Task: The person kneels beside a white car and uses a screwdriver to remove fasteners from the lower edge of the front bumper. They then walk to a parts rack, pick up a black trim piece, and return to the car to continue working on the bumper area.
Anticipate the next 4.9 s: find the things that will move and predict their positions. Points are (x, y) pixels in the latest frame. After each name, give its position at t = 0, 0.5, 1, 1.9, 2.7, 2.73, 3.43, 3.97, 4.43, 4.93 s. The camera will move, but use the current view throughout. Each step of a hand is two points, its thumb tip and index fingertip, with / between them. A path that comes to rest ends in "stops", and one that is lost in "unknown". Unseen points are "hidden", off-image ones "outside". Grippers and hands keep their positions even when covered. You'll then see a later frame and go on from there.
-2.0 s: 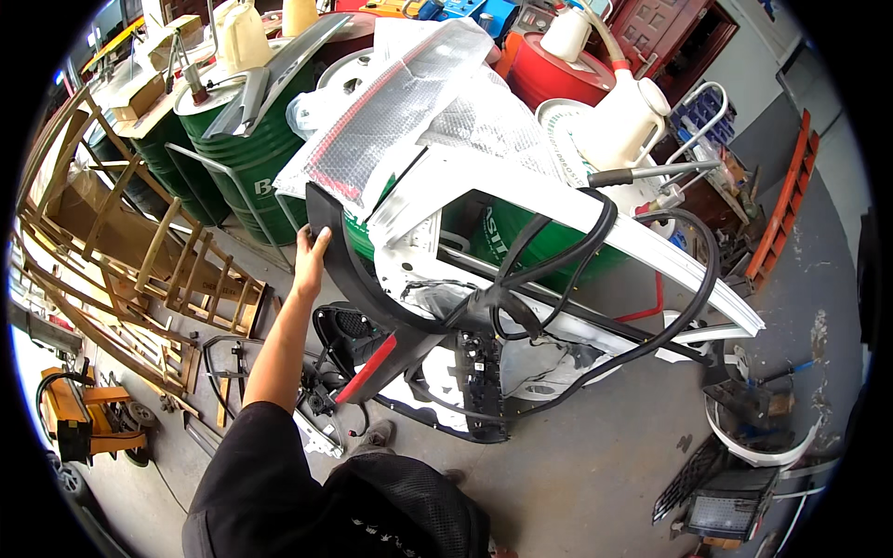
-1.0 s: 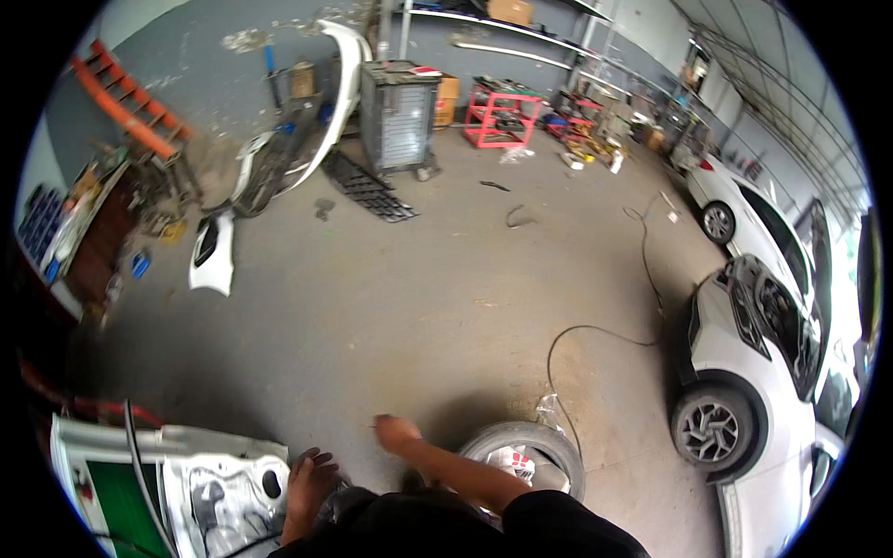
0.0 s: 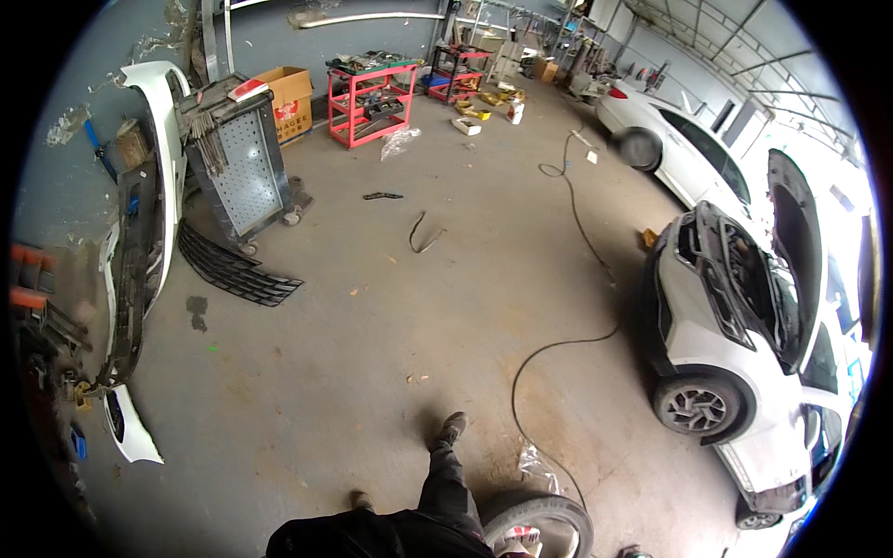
small blue-handled screwdriver: hidden hidden hidden (533, 128) (494, 105) (493, 103) hidden hidden hidden hidden
left hand: (329, 458)/(328, 458) (385, 366)/(380, 375) (427, 258)/(419, 268) (518, 140)/(516, 143) (491, 113)/(490, 116) (491, 112)/(489, 114) (485, 101)/(482, 104) (482, 91)/(480, 94) stops
right hand: (509, 504)/(511, 502) (521, 327)/(521, 327) (517, 248)/(517, 251) (533, 122)/(533, 128) (498, 95)/(500, 100) (497, 94)/(500, 99) (489, 85)/(490, 91) (483, 76)/(486, 82) stops

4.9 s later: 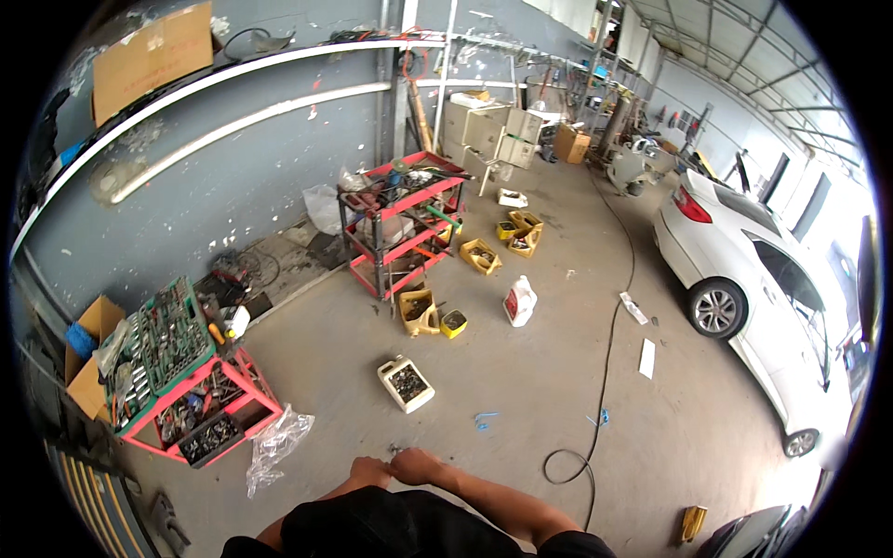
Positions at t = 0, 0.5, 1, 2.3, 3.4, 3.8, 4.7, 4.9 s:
small blue-handled screwdriver: hidden hidden hidden (333, 485) (298, 443) (435, 477) (642, 452) (657, 456)
left hand: (386, 475)/(385, 474) (384, 470)/(383, 468) (353, 485)/(354, 480) (337, 488)/(337, 488) (300, 458)/(302, 454) (438, 488)/(443, 482) (643, 465)/(641, 465) (658, 468)/(657, 468)
right hand: (382, 469)/(398, 474) (390, 461)/(402, 464) (478, 508)/(482, 507) (405, 522)/(364, 511) (255, 530)/(238, 510) (419, 546)/(415, 537) (676, 490)/(680, 487) (671, 476)/(678, 463)

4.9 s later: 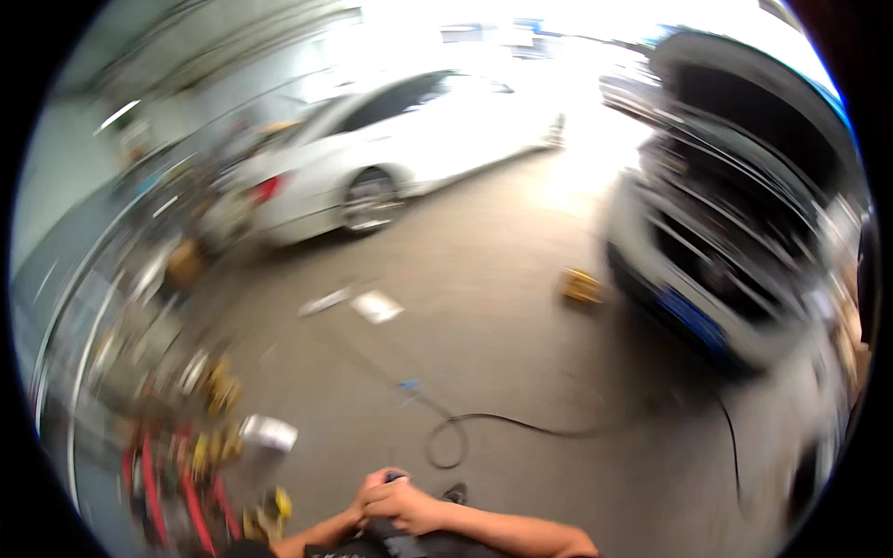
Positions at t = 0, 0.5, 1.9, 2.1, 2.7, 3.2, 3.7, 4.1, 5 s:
small blue-handled screwdriver: (393, 477) (517, 398) (791, 390) (789, 407) (807, 401) (821, 344) (825, 335) (818, 307) (821, 256)
left hand: (411, 478)/(414, 475) (513, 407)/(511, 410) (788, 395)/(785, 397) (789, 409)/(786, 410) (808, 399)/(807, 402) (823, 347)/(819, 348) (828, 335)/(823, 344) (820, 309)/(817, 313) (823, 257)/(822, 260)
right hand: (390, 520)/(372, 514) (565, 453)/(568, 439) outside (773, 529)/(770, 532) unknown

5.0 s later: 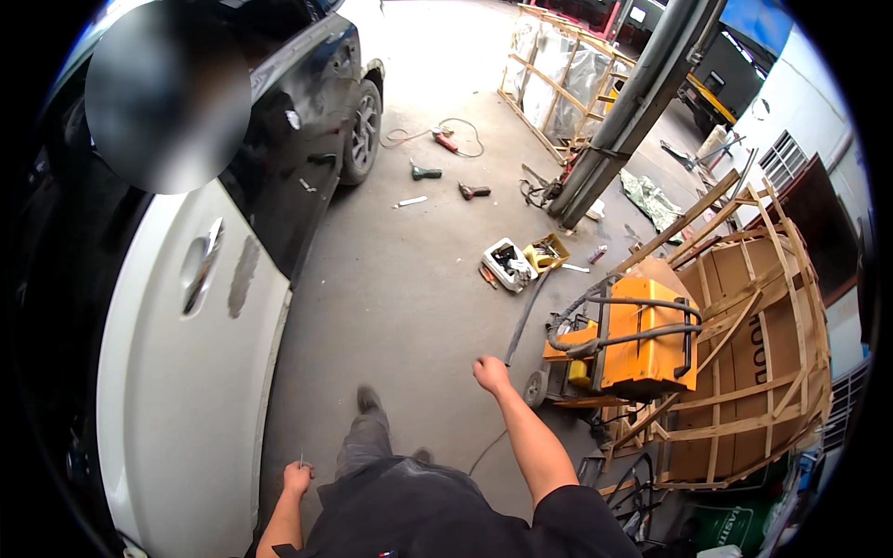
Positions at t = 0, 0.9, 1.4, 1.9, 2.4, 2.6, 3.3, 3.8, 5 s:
small blue-handled screwdriver: (301, 462) (408, 278) (413, 266) (434, 278) (433, 280) (437, 277) (436, 269) (438, 262) (437, 240)
black utility knife: hidden hidden hidden (527, 273) hidden hidden hidden (532, 276) (486, 222)
left hand: (305, 469)/(311, 468) (409, 278)/(410, 280) (415, 268)/(415, 269) (437, 280)/(436, 283) (438, 281)/(436, 283) (439, 279)/(438, 281) (438, 270)/(437, 272) (440, 264)/(438, 265) (442, 242)/(443, 244)
right hand: (476, 366)/(477, 368) (521, 282)/(523, 284) (536, 265)/(537, 263) (529, 278)/(526, 277) (530, 273)/(528, 274) (533, 277)/(530, 275) (536, 281)/(538, 282) (535, 283)/(537, 284) (487, 221)/(490, 227)

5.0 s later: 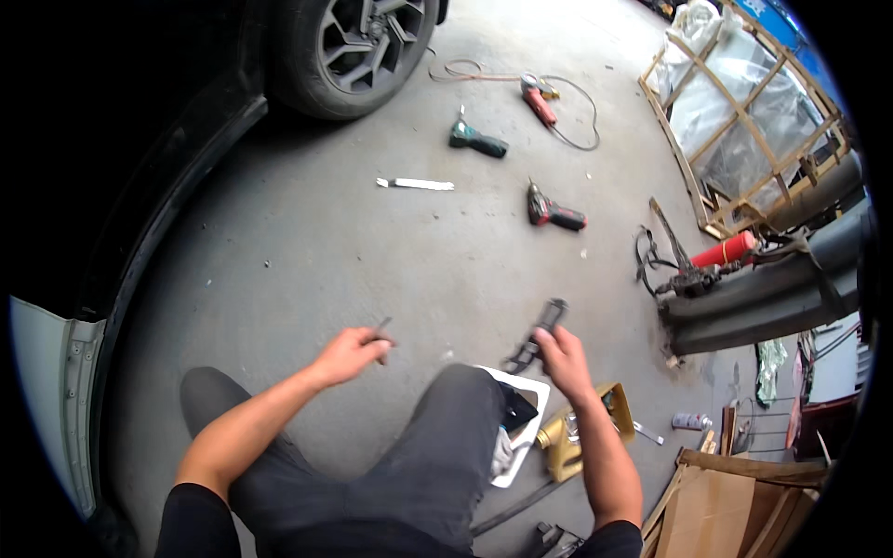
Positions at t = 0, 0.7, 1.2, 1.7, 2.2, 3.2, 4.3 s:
small blue-handled screwdriver: (378, 331) (271, 247) hidden hidden hidden hidden hidden
black utility knife: (537, 335) (280, 223) (254, 215) (242, 215) (253, 161) (241, 144) (239, 142)
left hand: (384, 346)/(391, 345) (270, 247)/(274, 259) (245, 242)/(245, 249) (236, 239)/(234, 245) (242, 186)/(241, 192) (237, 172)/(235, 174) (233, 172)/(227, 181)
right hand: (538, 336)/(541, 351) (277, 226)/(293, 229) (256, 193)/(266, 200) (253, 185)/(250, 198) (276, 138)/(261, 143) (252, 121)/(246, 136) (249, 120)/(249, 131)

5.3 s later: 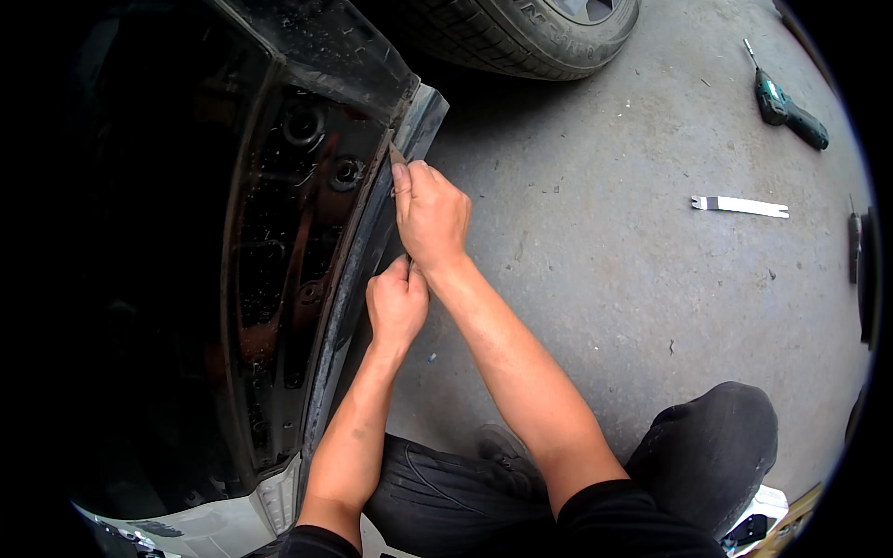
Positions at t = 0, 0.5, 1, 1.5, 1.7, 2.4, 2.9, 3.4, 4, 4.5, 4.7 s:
black utility knife: (400, 206) (397, 213) (393, 220) (386, 236) (389, 237) (423, 213) (462, 165) (394, 58) (492, 233) (469, 228) (447, 225)
black car door: (188, 244) (188, 244) (188, 244) (188, 244) (188, 244) (188, 244) (188, 244) (41, 180) (199, 265) (226, 281) (217, 300)
left hand: (420, 258)/(417, 276) (417, 264)/(414, 282) (414, 277)/(412, 297) (408, 293)/(406, 310) (415, 295)/(414, 308) (429, 263)/(417, 278) unknown
right hand: (398, 168)/(412, 184) (397, 172)/(409, 190) (391, 187)/(404, 204) (383, 207)/(397, 223) (389, 207)/(402, 225) (431, 163)/(426, 185) (500, 100)/(464, 113) (402, 18)/(377, 53) (519, 154)/(495, 185) (478, 161)/(460, 199) (474, 155)/(455, 195)

